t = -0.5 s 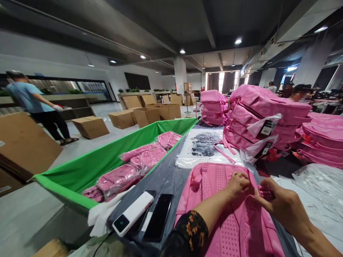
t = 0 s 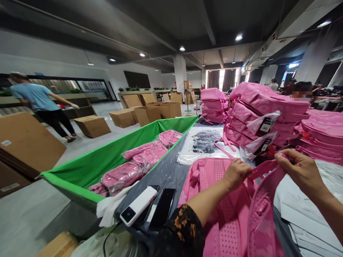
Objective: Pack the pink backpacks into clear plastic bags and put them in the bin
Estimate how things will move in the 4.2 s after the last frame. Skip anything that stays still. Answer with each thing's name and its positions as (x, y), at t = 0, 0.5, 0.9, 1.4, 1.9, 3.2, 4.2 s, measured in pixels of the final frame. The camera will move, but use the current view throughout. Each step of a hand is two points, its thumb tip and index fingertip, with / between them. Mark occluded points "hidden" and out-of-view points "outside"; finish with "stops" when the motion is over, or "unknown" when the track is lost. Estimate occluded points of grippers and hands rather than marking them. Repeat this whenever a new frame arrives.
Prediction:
pink backpack: (225, 211) (220, 208) (221, 202) (228, 229) (224, 214) (226, 219) (217, 198)
left hand: (252, 173)/(253, 176) (233, 248)/(227, 253) (218, 174)/(212, 160) (214, 183)/(212, 177) (234, 203)/(225, 184) (229, 220)/(230, 219) (228, 197)/(220, 176)
right hand: (272, 154)/(275, 160) (223, 167)/(226, 162) (230, 172)/(229, 164) (231, 181)/(229, 179) (223, 164)/(227, 164) outside (216, 152)/(216, 156)

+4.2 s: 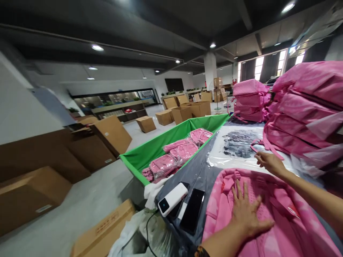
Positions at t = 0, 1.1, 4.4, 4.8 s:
pink backpack: (260, 221) (266, 239) hidden (277, 233)
clear plastic bag: (240, 148) (259, 175) hidden outside
left hand: (277, 226)/(264, 193) (273, 211)/(267, 206) unknown
right hand: (256, 160)/(255, 164) (270, 194)/(274, 199) unknown

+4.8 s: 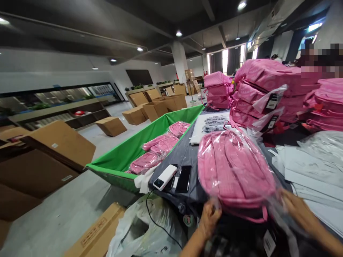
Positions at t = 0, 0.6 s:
left hand: (221, 203)/(216, 209) (281, 230)/(269, 219)
right hand: (281, 198)/(278, 203) (290, 238)/(282, 228)

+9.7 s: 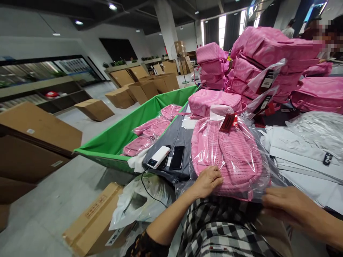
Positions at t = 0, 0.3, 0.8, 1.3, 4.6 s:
clear plastic bag: (228, 163) (224, 160) (224, 160) (224, 158) (223, 157)
left hand: (224, 179)/(219, 184) (224, 178)/(220, 184) (224, 178)/(220, 184) (223, 178)/(220, 183) (205, 177)/(204, 177)

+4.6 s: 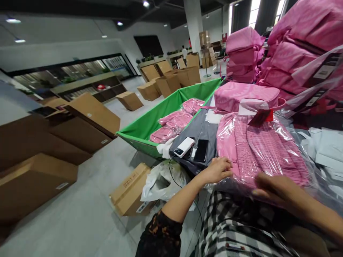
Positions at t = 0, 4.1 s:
pink backpack: (247, 96) (273, 152)
left hand: (234, 174)/(232, 175) (245, 116)/(236, 115)

